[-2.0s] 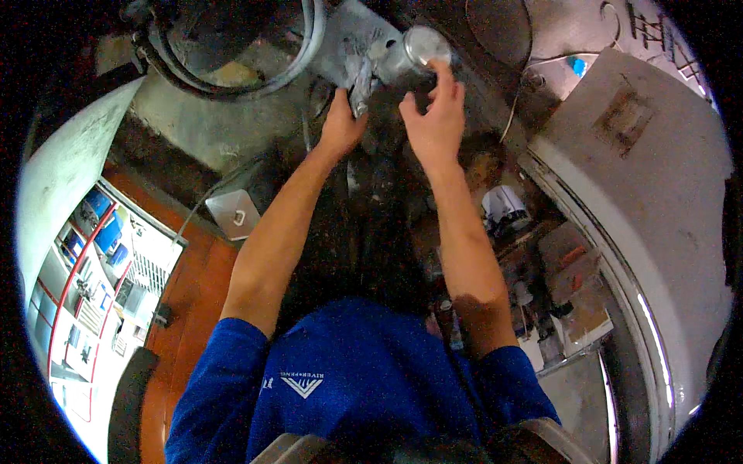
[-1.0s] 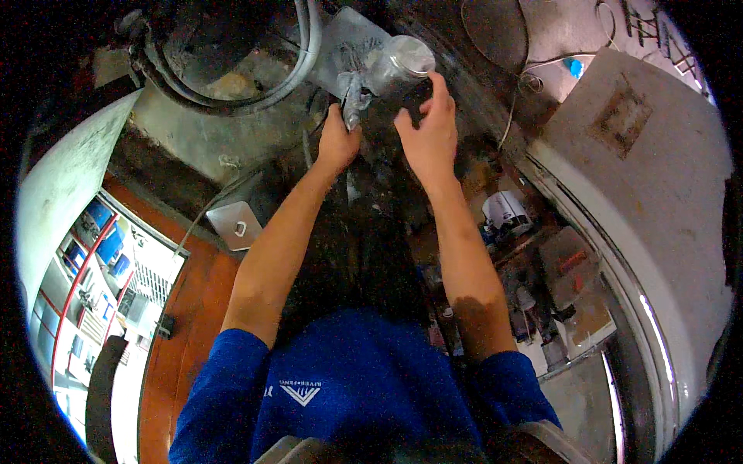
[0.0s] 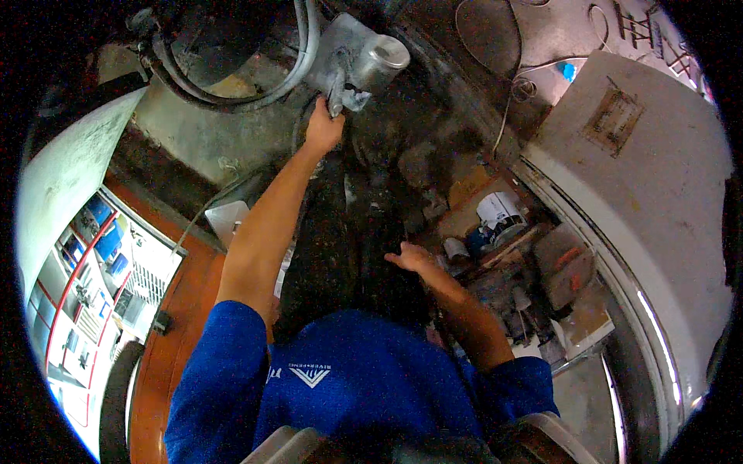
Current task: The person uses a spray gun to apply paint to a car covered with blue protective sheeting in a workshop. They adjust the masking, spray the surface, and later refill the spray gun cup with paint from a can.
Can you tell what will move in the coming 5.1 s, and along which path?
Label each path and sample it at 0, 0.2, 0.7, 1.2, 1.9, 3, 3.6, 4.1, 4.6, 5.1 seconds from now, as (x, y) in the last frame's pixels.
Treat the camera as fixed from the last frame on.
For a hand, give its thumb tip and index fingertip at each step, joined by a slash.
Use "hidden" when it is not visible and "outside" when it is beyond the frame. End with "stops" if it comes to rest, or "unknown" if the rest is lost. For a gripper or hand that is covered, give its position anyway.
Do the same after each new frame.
metal spray gun with paint cup: (347, 81) (347, 89) (360, 104) (359, 107) (361, 105) hidden hidden hidden hidden hidden
round metal cup lid: (389, 52) (390, 61) (430, 107) (427, 96) (430, 102) (605, 273) (616, 305) hidden (564, 300) (562, 343)
left hand: (341, 113)/(327, 101) (341, 123)/(328, 110) (347, 150)/(331, 124) (348, 154)/(333, 126) (354, 145)/(335, 119) unknown
right hand: (386, 257)/(402, 249) (403, 220)/(415, 199) (415, 132)/(477, 67) (406, 122)/(462, 61) (414, 127)/(461, 58) (578, 270)/(647, 224) (589, 290)/(668, 248) unknown

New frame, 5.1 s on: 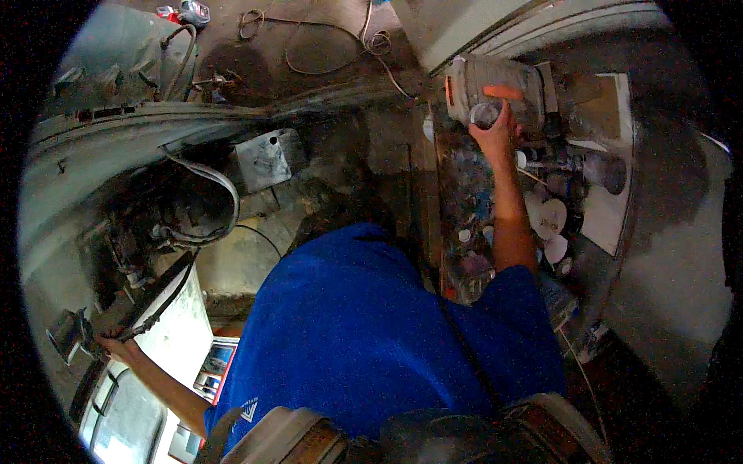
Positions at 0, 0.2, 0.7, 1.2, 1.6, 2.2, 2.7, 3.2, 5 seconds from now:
metal spray gun with paint cup: (77, 335) (78, 338) (80, 337) (85, 340) (86, 334) (89, 339) (101, 342) (180, 287) (252, 177)
round metal cup lid: (484, 116) (485, 107) (477, 103) (477, 103) (488, 109) (447, 144) hidden hidden hidden
left hand: (94, 332)/(100, 328) (95, 332)/(101, 327) (95, 330)/(101, 330) (103, 338)/(108, 337) (103, 331)/(108, 328) (103, 334)/(110, 334) (116, 337)/(124, 339) (193, 295)/(192, 292) (269, 194)/(250, 193)
right hand: (471, 123)/(507, 98) (470, 116)/(504, 91) (395, 142)/(409, 115) (466, 107)/(485, 89) (474, 110)/(498, 90) (433, 149)/(468, 141) (316, 242)/(335, 222) (347, 247)/(361, 242) (421, 308)/(431, 308)

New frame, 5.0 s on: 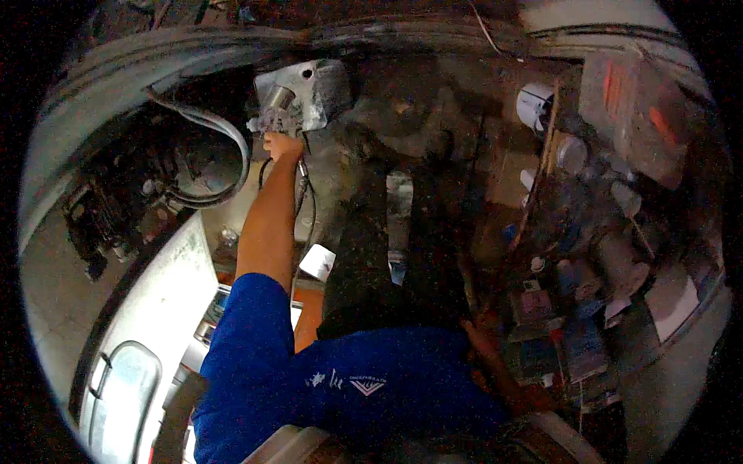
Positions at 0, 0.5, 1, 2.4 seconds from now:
metal spray gun with paint cup: (276, 114) (413, 36) (426, 129) (402, 184)
left hand: (299, 138)/(272, 135) (390, 72)/(385, 53) (392, 104)/(411, 108) (413, 168)/(425, 175)
right hand: (474, 318)/(482, 314) (381, 317)/(385, 311) (338, 301)/(342, 294) (332, 256)/(330, 252)

